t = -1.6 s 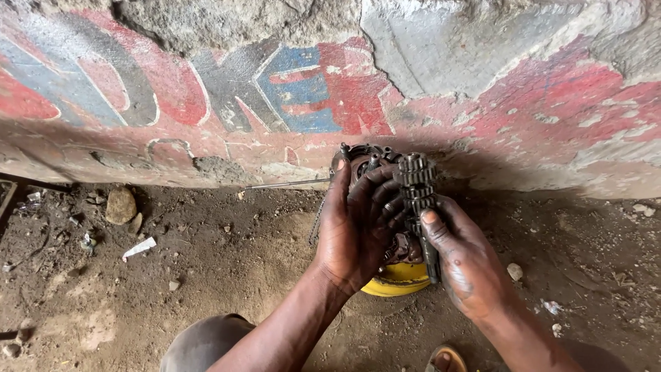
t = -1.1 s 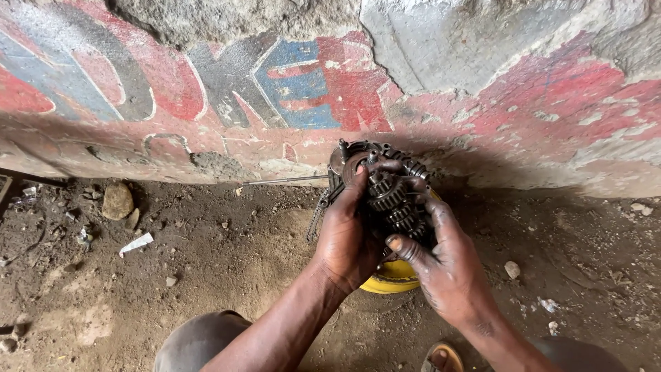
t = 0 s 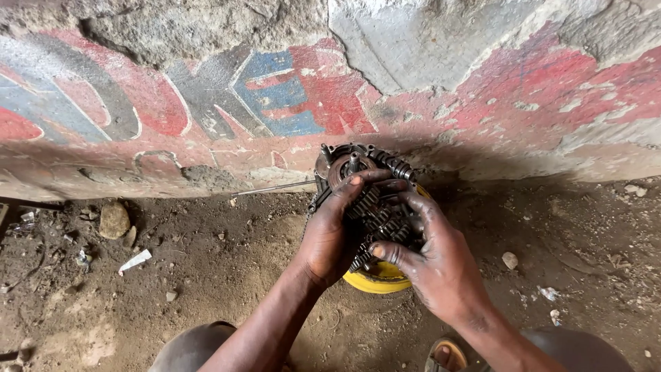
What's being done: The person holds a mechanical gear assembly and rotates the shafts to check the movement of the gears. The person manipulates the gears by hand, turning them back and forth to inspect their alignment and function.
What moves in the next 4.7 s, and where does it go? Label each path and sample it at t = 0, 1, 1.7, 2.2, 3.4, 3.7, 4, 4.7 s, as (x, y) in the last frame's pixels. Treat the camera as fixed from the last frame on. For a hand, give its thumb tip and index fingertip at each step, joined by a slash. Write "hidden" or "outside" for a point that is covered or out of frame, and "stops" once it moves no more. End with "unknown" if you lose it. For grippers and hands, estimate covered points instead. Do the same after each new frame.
long steel shaft with small gears: (380, 217) (360, 231) (328, 210) (322, 208) (360, 234) (362, 231) (367, 208) (396, 246)
left hand: (358, 182)/(389, 175) (332, 177)/(353, 189) (290, 165)/(305, 166) (283, 165)/(300, 166) (345, 192)/(375, 194) (345, 196)/(375, 207) (329, 192)/(357, 189) (378, 226)/(405, 254)
right hand: (376, 249)/(397, 194) (394, 217)/(354, 244) (405, 215)/(348, 234) (378, 250)/(344, 225) (377, 279)/(371, 243) (381, 277)/(374, 242) (429, 222)/(418, 191) (402, 250)/(405, 224)

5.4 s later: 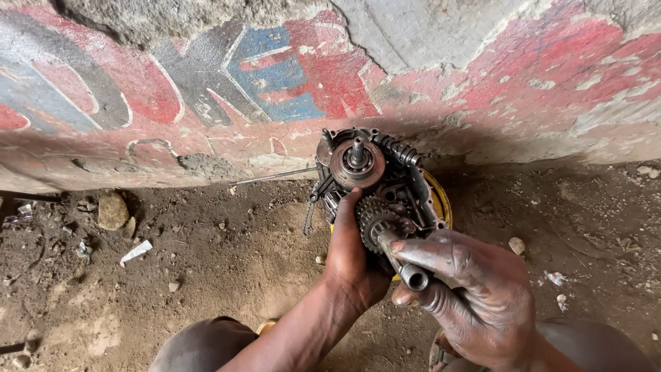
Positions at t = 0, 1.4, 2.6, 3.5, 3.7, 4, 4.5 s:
long steel shaft with small gears: (383, 230) (345, 190) (371, 225) (350, 200) (353, 190) (366, 209) (374, 225)
left hand: (359, 187)/(404, 193) (293, 151)/(321, 144) (354, 183)/(393, 189) (305, 158)/(331, 162) (288, 148)/(337, 146) (312, 154)/(370, 161) (341, 159)/(404, 195)
right hand: (411, 288)/(402, 253) (406, 229)/(409, 204) (387, 271)/(386, 237) (384, 247)/(382, 218) (407, 210)/(395, 218) (410, 212)/(408, 207) (400, 234)/(397, 231)

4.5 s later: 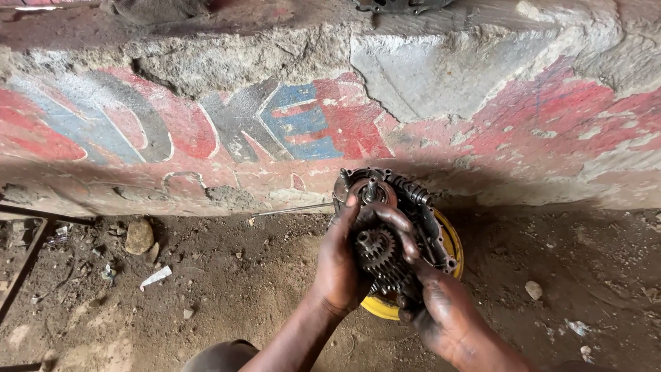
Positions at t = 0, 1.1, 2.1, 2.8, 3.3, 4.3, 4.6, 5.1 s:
long steel shaft with small gears: (382, 256) (396, 224) (397, 215) (378, 220) (329, 220) (324, 222) (322, 221) (330, 227)
short steel shaft with large gears: (375, 270) (375, 270) (375, 270) (375, 270) (375, 270) (358, 266) (359, 266) (380, 252)
left hand: (354, 197)/(407, 229) (360, 196)/(376, 187) (346, 187)/(380, 170) (336, 186)/(367, 181) (300, 163)/(341, 169) (294, 174)/(328, 171) (295, 175)/(327, 176) (303, 179)/(340, 178)
right hand: (407, 267)/(405, 264) (450, 226)/(442, 216) (454, 220)/(434, 229) (411, 265)/(391, 245) (400, 266)/(397, 247) (357, 313)/(345, 237) (369, 308)/(351, 236) (368, 289)/(379, 204)

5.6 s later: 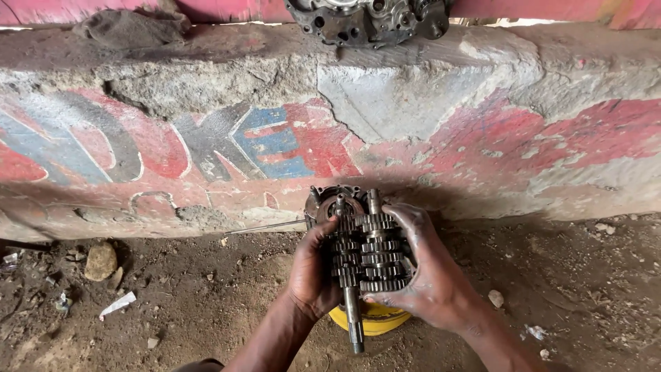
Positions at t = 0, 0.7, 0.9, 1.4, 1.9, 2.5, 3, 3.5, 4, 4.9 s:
long steel shaft with small gears: (348, 265) (345, 270) (343, 270) (352, 268) (354, 278) (347, 284) (348, 272) (320, 248) (319, 251) (344, 275)
short steel shaft with large gears: (382, 253) (377, 254) (375, 255) (384, 250) (387, 260) (384, 266) (377, 251) (345, 219) (345, 224) (364, 249)
left hand: (333, 223)/(344, 222) (337, 224)/(345, 227) (330, 217)/(349, 227) (338, 224)/(361, 229) (331, 231)/(355, 227) (326, 234)/(352, 232) (323, 227)/(356, 214) (286, 207)/(310, 204) (282, 204)/(327, 197) (316, 220)/(350, 221)
right hand: (365, 300)/(386, 205) (358, 295)/(378, 210) (356, 298)/(375, 212) (365, 293)/(391, 206) (368, 311)/(392, 210) (368, 318)/(394, 215) (372, 303)/(382, 203) (392, 244)/(374, 242) (382, 255)/(376, 272) (378, 256)/(338, 262)

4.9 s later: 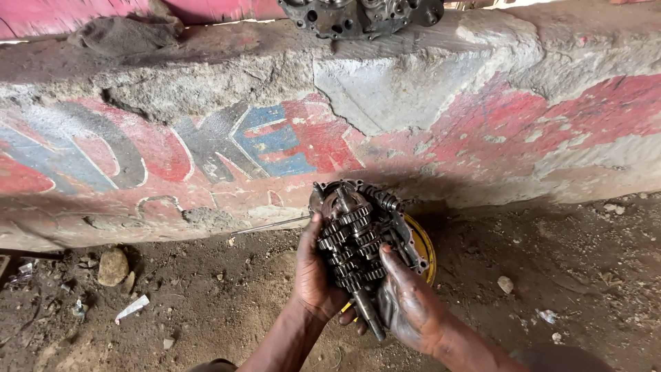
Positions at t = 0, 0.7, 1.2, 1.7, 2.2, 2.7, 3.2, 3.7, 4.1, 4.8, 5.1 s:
long steel shaft with small gears: (347, 269) (341, 271) (333, 270) (321, 257) (364, 290) (361, 291) (360, 293) (357, 295) (358, 300) (364, 297) (363, 297)
short steel shaft with large gears: (367, 242) (364, 243) (360, 242) (343, 225) (392, 266) (385, 269) (387, 270) (384, 275) (387, 282) (392, 275) (391, 276)
left hand: (316, 215)/(351, 214) (318, 217)/(359, 212) (307, 214)/(345, 206) (286, 210)/(323, 199) (341, 232)/(383, 232) (333, 228)/(380, 234) (344, 234)/(379, 226) (340, 233)/(377, 232) (345, 240)/(377, 236) (355, 243)/(384, 228) (355, 248)/(387, 233)
right hand: (381, 248)/(341, 255) (356, 297)/(364, 306) (356, 310)/(353, 306) (386, 257)/(366, 228) (431, 252)/(406, 226) (407, 266)/(383, 228) (406, 269)/(381, 230) (407, 283)/(378, 231) (411, 309)/(382, 240) (426, 282)/(389, 229) (433, 282)/(390, 231)

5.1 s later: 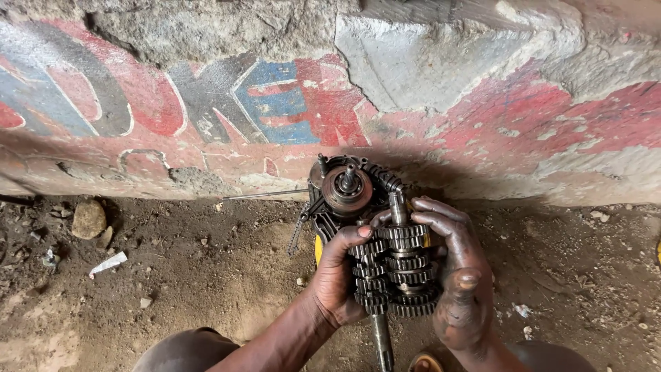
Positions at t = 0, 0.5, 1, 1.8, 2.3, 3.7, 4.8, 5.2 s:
short steel shaft with large gears: (409, 266) (410, 265) (409, 264) (414, 253) (407, 259) (412, 266) (414, 262) (411, 258)
left hand: (370, 231)/(401, 218) (368, 234)/(384, 223) (364, 220)/(400, 225) (365, 219)/(395, 219) (361, 216)/(402, 223) (366, 221)/(404, 211) (368, 213)/(406, 217) (368, 209)/(409, 215)
right hand: (477, 282)/(415, 218) (495, 281)/(418, 218) (492, 273)/(417, 221) (503, 231)/(423, 210) (495, 247)/(418, 215) (444, 216)/(393, 215) (452, 215)/(399, 216) (447, 215)/(401, 219)

